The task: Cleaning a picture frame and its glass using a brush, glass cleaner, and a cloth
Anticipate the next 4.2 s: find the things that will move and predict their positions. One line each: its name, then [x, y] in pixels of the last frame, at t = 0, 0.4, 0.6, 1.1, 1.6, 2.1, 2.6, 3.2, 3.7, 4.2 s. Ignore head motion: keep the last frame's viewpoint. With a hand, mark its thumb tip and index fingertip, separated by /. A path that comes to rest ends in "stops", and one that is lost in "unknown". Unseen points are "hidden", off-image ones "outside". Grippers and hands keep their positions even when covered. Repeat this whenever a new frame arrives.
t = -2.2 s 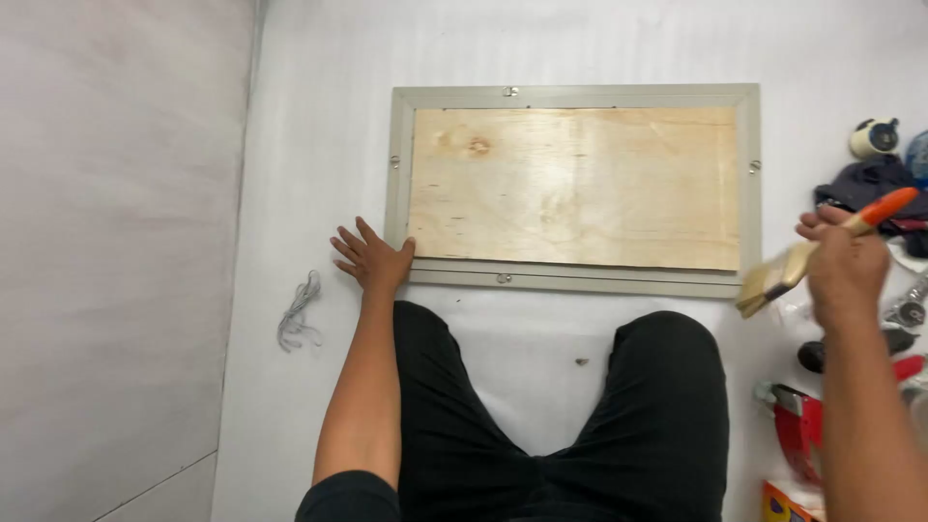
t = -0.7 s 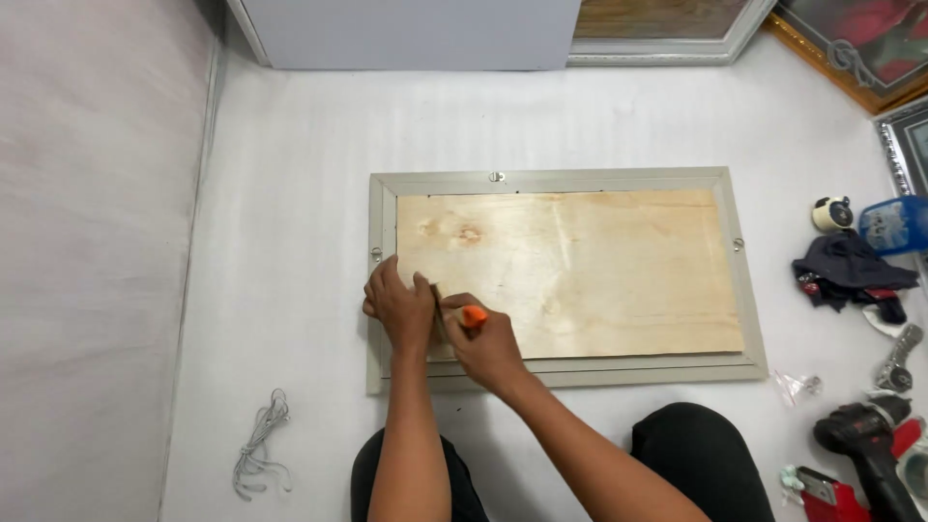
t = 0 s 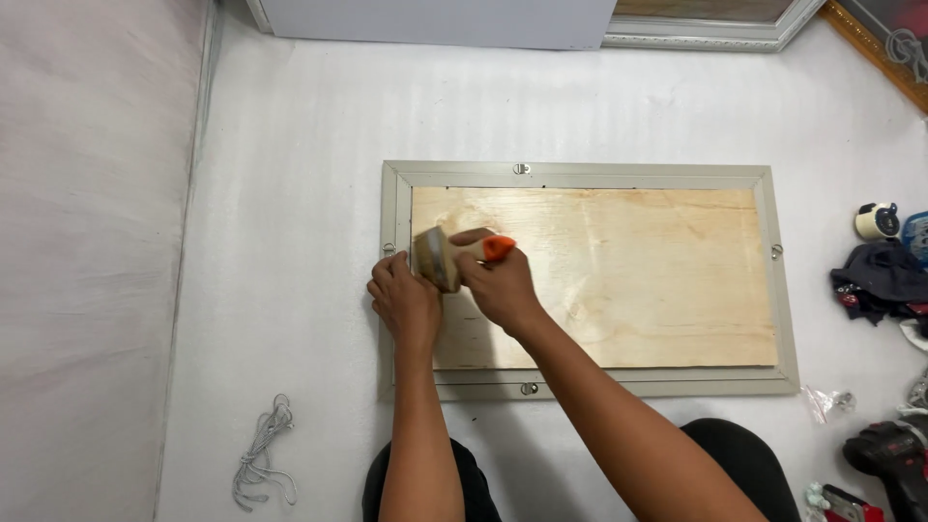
wide paintbrush with orange-tipped handle: [454, 257] [724, 193] [744, 206] [861, 280] [852, 390] [850, 379] stops
red utility knife: outside outside outside outside outside outside outside outside [595, 227] [570, 208]
left hand: [423, 275]/[405, 256] [429, 274]/[404, 258] [437, 272]/[407, 256] [441, 277]/[408, 259] [445, 277]/[412, 257] [463, 276]/[430, 258] [539, 299]/[514, 258] [553, 319]/[524, 261] stops
right hand: [471, 255]/[465, 237] [741, 189]/[741, 178] [759, 205]/[754, 186] [867, 292]/[856, 273] [812, 422]/[813, 415] outside/[919, 444] [920, 481]/outside outside [593, 231]/[588, 211] [574, 214]/[566, 197]

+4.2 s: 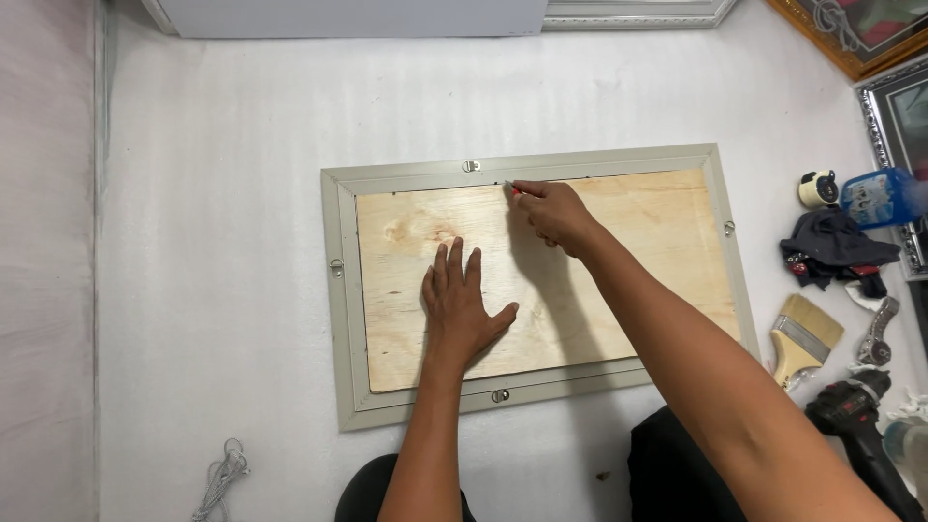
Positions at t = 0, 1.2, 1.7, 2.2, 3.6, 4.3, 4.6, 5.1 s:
red utility knife: [519, 194] [662, 194] [661, 190] [408, 224] [397, 294] [436, 362] [463, 369] [484, 370]
left hand: [514, 308]/[476, 253] [521, 316]/[482, 255] [519, 318]/[480, 255] [409, 278]/[335, 267] [378, 316]/[339, 287] [373, 318]/[329, 290] [394, 330]/[331, 289] [407, 350]/[358, 286]
right hand: [524, 200]/[515, 184] [658, 202]/[661, 185] [664, 200]/[667, 185] [411, 238]/[411, 209] [414, 302]/[399, 284] [455, 383]/[434, 345] [478, 375]/[455, 349] [484, 373]/[486, 360]

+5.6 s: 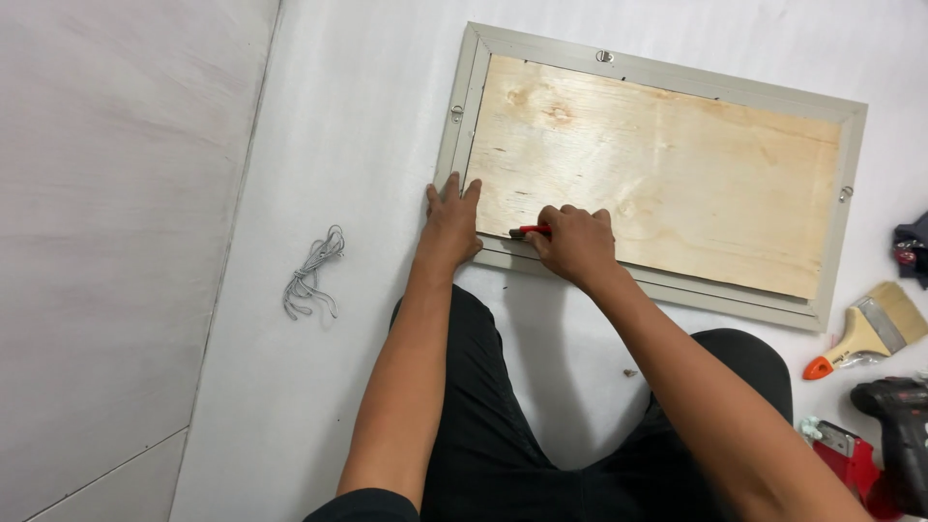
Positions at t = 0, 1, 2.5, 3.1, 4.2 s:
red utility knife: [536, 231] [616, 257] [828, 306] [821, 338] [853, 360]
plywood backing board: [651, 174] [651, 174] [651, 174] [651, 174] [702, 173]
left hand: [470, 242]/[475, 183] [552, 258]/[572, 216] [697, 281]/[719, 256] [662, 279]/[605, 263] [588, 222]/[601, 235]
right hand: [532, 235]/[542, 227] [617, 258]/[620, 252] [823, 307]/[821, 305] [817, 337]/[807, 337] [863, 286]/[824, 252]

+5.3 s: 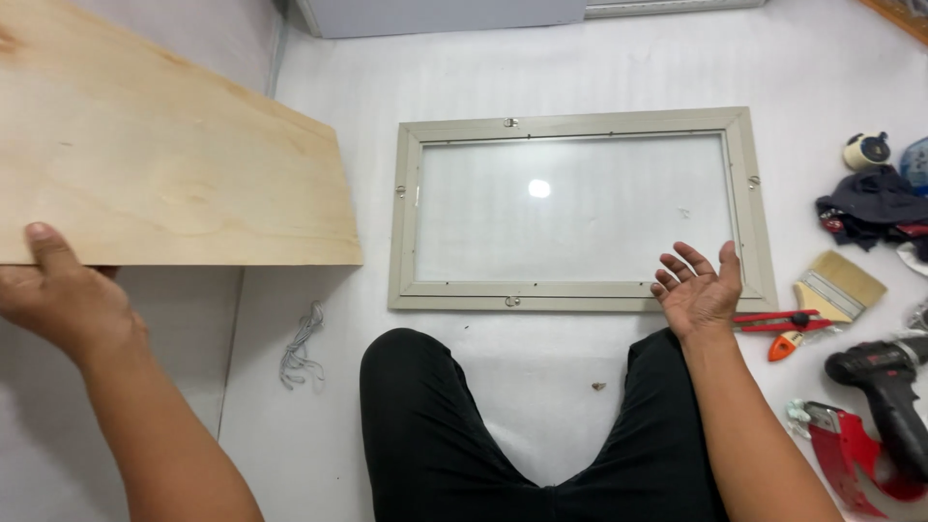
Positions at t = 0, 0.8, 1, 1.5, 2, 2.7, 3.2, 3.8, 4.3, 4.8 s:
wide paintbrush with orange-tipped handle: [824, 303] [824, 303] [824, 303] [843, 293] [854, 307] [692, 272] [585, 249] [547, 253] [526, 255] [460, 171]
plywood backing board: [152, 160] [269, 164] stops
left hand: [32, 233]/[12, 236] [513, 266]/[479, 225] [569, 309]/[554, 276] [584, 264]/[558, 222] [560, 235]/[543, 210] [423, 176]/[413, 178] [461, 180]/[446, 177] [498, 187]/[474, 174] [426, 169]/[428, 174] [405, 168]/[414, 179]
right hand: [736, 245]/[681, 244] [629, 247]/[619, 259] [592, 266]/[594, 271] [806, 301]/[805, 298] [837, 337]/[866, 350] unknown

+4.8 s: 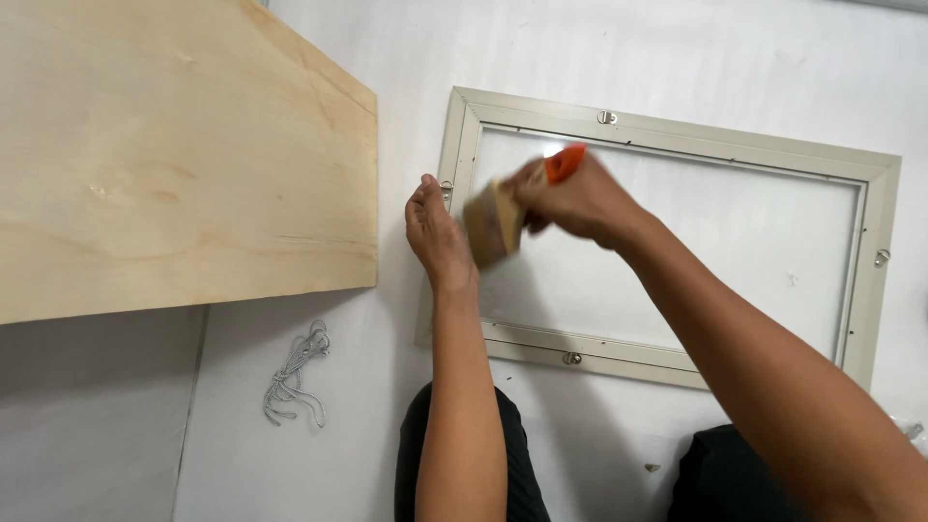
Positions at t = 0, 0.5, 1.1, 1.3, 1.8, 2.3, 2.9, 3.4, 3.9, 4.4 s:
wide paintbrush with orange-tipped handle: [516, 204] [514, 199] outside [726, 188] outside outside [634, 297] [898, 363] [708, 343] [540, 337]
left hand: [429, 177]/[435, 186] [468, 185]/[462, 179] [514, 207]/[510, 188] [515, 213]/[514, 192] [519, 217]/[522, 191] [523, 217]/[526, 194] [522, 208]/[519, 190] [515, 196]/[501, 187] [532, 210]/[514, 197] [530, 201]/[514, 189]
right hand: [520, 191]/[515, 184] [514, 193]/[506, 183] outside [722, 194]/[725, 173] [912, 218]/[916, 201] outside [623, 300]/[616, 276] [884, 368]/[892, 346] [718, 344]/[718, 323] [547, 325]/[548, 300]

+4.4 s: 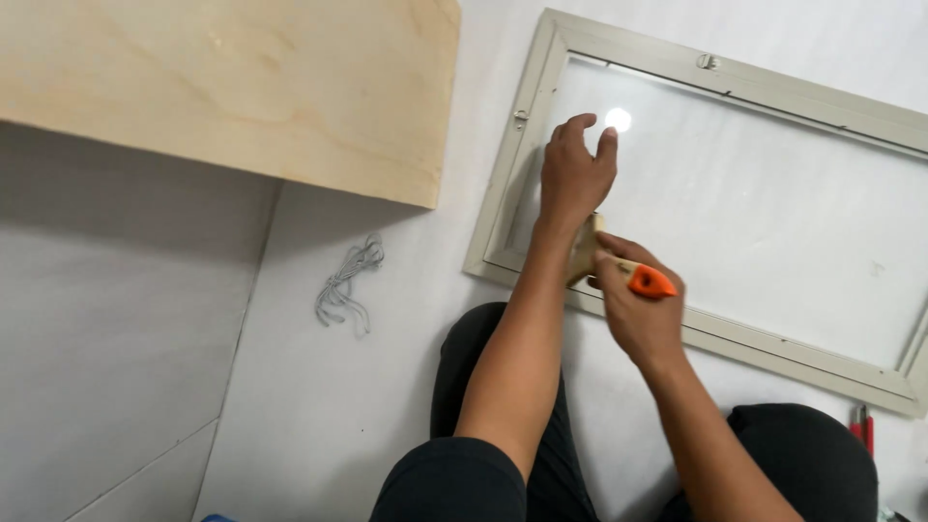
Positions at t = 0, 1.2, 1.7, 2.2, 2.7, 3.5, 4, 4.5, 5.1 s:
wide paintbrush with orange-tipped handle: [606, 261] outside [816, 226] [611, 67] [567, 211] [867, 349] [820, 340] outside [910, 334]
left hand: [611, 137]/[593, 126] [658, 168]/[651, 157] [640, 150]/[635, 137] [482, 105]/[478, 101] [518, 93]/[515, 91] [583, 128]/[584, 127] [597, 137]/[594, 137] [597, 135]/[594, 139] [554, 110]/[524, 109]
right hand: [607, 259]/[612, 236] outside [829, 233]/[828, 218] [610, 75]/[610, 60] [564, 206]/[560, 198] [881, 368]/[875, 344] [831, 354]/[837, 331] outside [895, 341]/[901, 338]

